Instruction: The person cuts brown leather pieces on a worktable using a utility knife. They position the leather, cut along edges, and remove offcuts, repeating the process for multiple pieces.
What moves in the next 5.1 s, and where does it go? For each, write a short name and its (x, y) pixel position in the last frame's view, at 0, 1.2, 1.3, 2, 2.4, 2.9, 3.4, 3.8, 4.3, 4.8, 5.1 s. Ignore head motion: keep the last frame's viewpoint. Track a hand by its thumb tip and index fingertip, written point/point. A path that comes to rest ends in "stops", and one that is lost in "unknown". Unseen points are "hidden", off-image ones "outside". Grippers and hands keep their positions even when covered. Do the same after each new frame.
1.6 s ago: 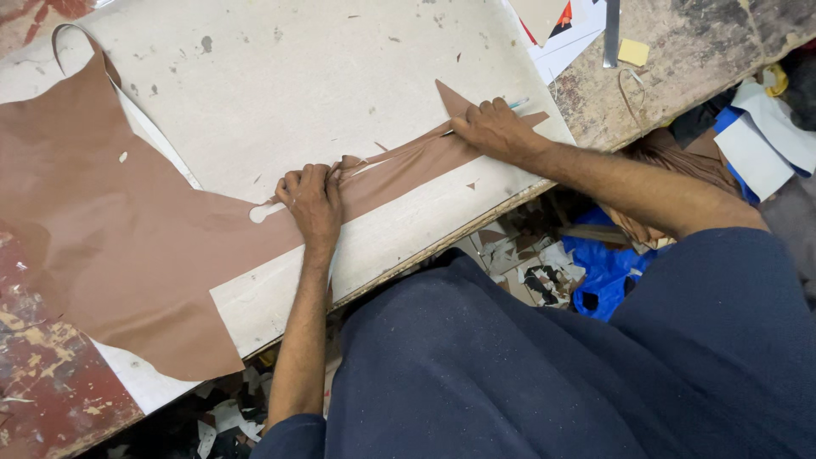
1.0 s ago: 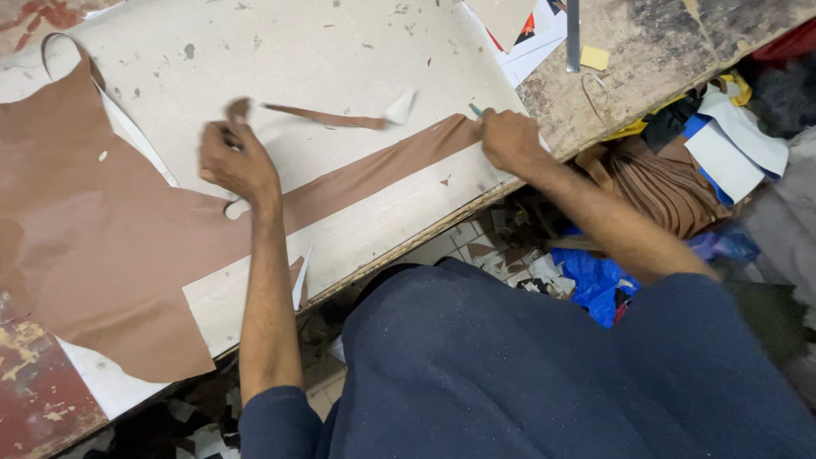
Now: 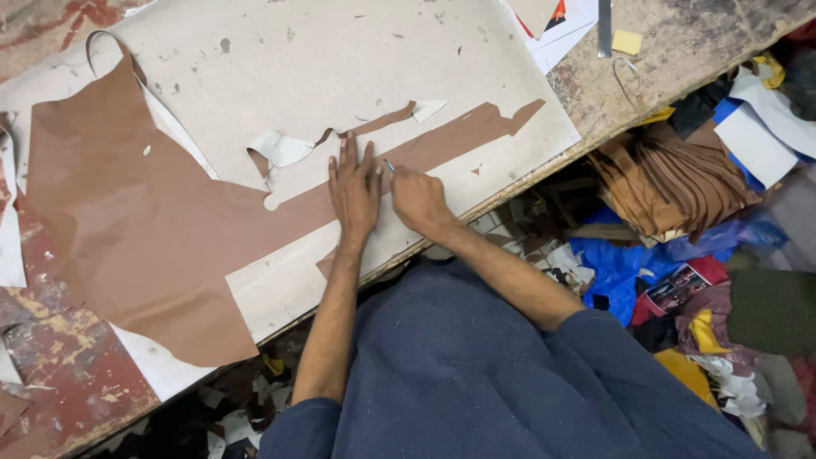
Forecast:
teal utility knife: (389, 167) (375, 161) (376, 161) (391, 227) (255, 212) (276, 236) (300, 185) (283, 226) (442, 115) (441, 79) (434, 106)
thin brown and white leather offcut: (351, 131) (351, 131) (351, 131) (351, 131) (351, 131) (351, 131) (351, 131) (351, 131) (300, 151) (308, 153) (331, 148)
notched brown leather strip: (449, 140) (449, 140) (449, 140) (449, 140) (449, 140) (449, 140) (449, 140) (449, 140) (434, 147) (439, 121) hidden
short rectangular brown leather strip: hidden (281, 204) (281, 204) (281, 204) (281, 204) (281, 204) (255, 203) (247, 213) (466, 122) (456, 84) hidden
left hand: (376, 167)/(368, 144) (373, 163)/(357, 149) (373, 163)/(357, 149) (304, 197)/(285, 161) (230, 211)/(220, 180) (230, 206)/(218, 174) (242, 194)/(220, 169) (234, 192)/(220, 172) (238, 182)/(196, 169) (290, 144)/(282, 141) (352, 151)/(345, 138)
right hand: (402, 181)/(407, 182) (384, 177)/(385, 169) (383, 177)/(382, 168) (397, 240)/(407, 245) (262, 231)/(271, 231) (286, 258)/(290, 259) (296, 198)/(305, 181) (307, 226)/(291, 216) (445, 128)/(443, 110) (434, 72)/(428, 83) outside

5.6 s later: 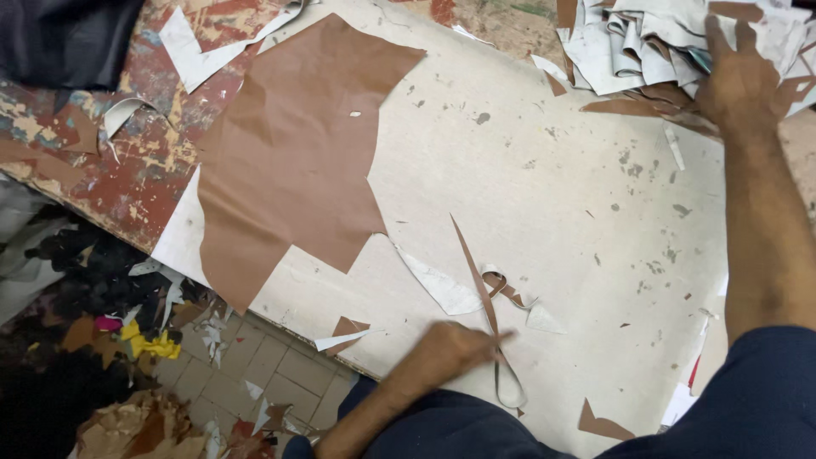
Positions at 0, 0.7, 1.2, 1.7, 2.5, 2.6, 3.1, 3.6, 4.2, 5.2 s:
large brown leather piece: (291, 153) (299, 157) (265, 269) (168, 310) (493, 254) (495, 253) (503, 262) (479, 305) (470, 305) (470, 305)
teal utility knife: (533, 381) (469, 392) (392, 205) (307, 275) (603, 369) (569, 391) (570, 411) (557, 442) (643, 439) (735, 448)
thin brown and white leather offcut: (491, 319) (442, 404) (367, 423) (367, 423) hidden hidden hidden hidden hidden hidden
left hand: (485, 349)/(492, 338) (237, 284)/(226, 277) (147, 367)/(156, 360) (22, 301)/(35, 296) (366, 158)/(368, 128) (370, 174)/(365, 137) (392, 262)/(376, 248) (362, 341)/(344, 310) (544, 429)/(591, 401) (541, 322)/(594, 264)
right hand: (713, 83)/(711, 26) (462, 395)/(467, 397) (380, 219)/(390, 206) (286, 291)/(293, 267) (585, 369)/(617, 378) (556, 386)/(584, 401) (563, 412)/(576, 410) (552, 444)/(564, 423) (638, 453)/(646, 440) (676, 386)/(673, 374)

